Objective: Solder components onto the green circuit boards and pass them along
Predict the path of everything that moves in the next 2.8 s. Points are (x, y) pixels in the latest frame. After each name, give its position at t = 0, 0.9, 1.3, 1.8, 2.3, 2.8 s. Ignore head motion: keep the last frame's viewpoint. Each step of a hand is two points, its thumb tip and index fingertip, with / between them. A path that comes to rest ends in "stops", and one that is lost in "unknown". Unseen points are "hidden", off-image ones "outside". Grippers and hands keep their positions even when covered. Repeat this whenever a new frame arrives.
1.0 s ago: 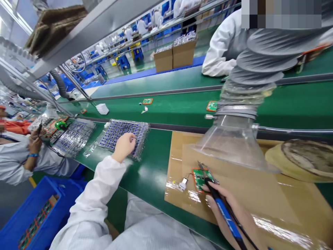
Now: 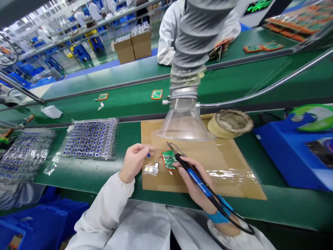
blue and black soldering iron: (195, 177) (191, 170) (190, 171) (210, 184) (201, 184) (202, 185)
left hand: (150, 149)/(147, 153) (169, 165)/(171, 169) (165, 163)/(165, 169) (160, 159)/(159, 165) stops
right hand: (179, 167)/(179, 158) (172, 162)/(177, 156) (174, 163)/(177, 156) (192, 174)/(191, 171) (185, 174)/(185, 172) (185, 174)/(185, 172)

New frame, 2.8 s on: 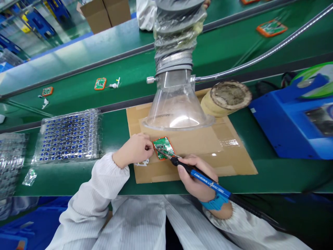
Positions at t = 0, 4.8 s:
green circuit board with orange rim: (163, 148) (37, 99)
left hand: (150, 149)/(150, 155) (88, 125)/(92, 123)

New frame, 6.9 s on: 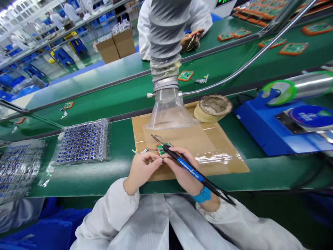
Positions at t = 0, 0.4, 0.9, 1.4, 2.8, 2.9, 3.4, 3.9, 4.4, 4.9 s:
blue and black soldering iron: (182, 162) (182, 162) (181, 162) (183, 161) (193, 168) (193, 168) (192, 169) (192, 170) (192, 170) (249, 150)
green circuit board with orange rim: (163, 149) (164, 148) (164, 147) (165, 145) (157, 143) stops
left hand: (163, 160)/(162, 163) (161, 160)/(162, 163) (160, 160)/(160, 164) (160, 160)/(160, 164) (153, 154)/(153, 157) stops
right hand: (165, 157)/(169, 151) (164, 159)/(169, 151) (164, 159)/(168, 151) (166, 156)/(170, 150) (178, 163)/(178, 161) (178, 163)/(178, 161) (177, 164)/(178, 161) (178, 165)/(178, 162) (178, 164)/(178, 162) (227, 141)/(232, 137)

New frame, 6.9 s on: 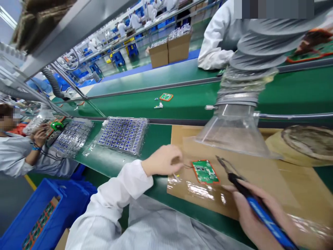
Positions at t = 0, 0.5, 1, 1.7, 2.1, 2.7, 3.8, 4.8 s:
blue and black soldering iron: (252, 201) (226, 195) (246, 196) (237, 192) (245, 197) (263, 214) (250, 213) (251, 214)
green circuit board with orange rim: (206, 172) (204, 174) (212, 172) (209, 167) (206, 170) (202, 172) (200, 173) (199, 174)
left hand: (178, 160)/(176, 160) (131, 127)/(132, 128) (195, 165)/(187, 168) (204, 179)/(202, 182) (195, 171)/(194, 175) (188, 168)/(187, 173) stops
right hand: (232, 190)/(236, 180) (211, 187)/(211, 172) (225, 182)/(227, 174) (210, 177)/(216, 171) (217, 179)/(225, 172) (230, 194)/(232, 191) (223, 194)/(226, 192) (225, 196)/(227, 193)

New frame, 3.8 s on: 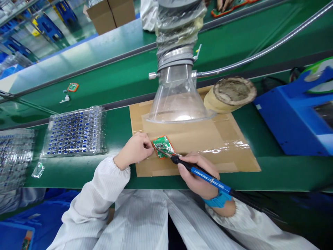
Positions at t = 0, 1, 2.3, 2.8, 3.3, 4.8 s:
blue and black soldering iron: (198, 172) (198, 173) (231, 159) (224, 156) (218, 154) (193, 162)
green circuit board with orange rim: (163, 147) (165, 146) (127, 94) (61, 86) stops
green circuit board with orange rim: (263, 21) (263, 21) (263, 21) (133, 68) (156, 139) (164, 141)
left hand: (151, 148)/(150, 154) (152, 149)/(150, 154) (117, 100)/(116, 101) (139, 87)/(138, 85) (146, 148)/(145, 149) (168, 157)/(168, 160)
right hand: (179, 163)/(180, 161) (180, 164)/(180, 162) (213, 152)/(213, 151) unknown

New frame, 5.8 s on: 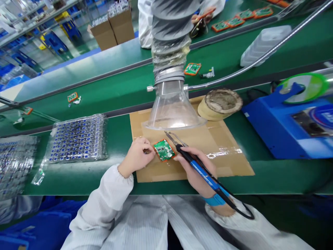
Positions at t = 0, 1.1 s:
right hand: (176, 156)/(180, 149) (179, 162)/(179, 162)

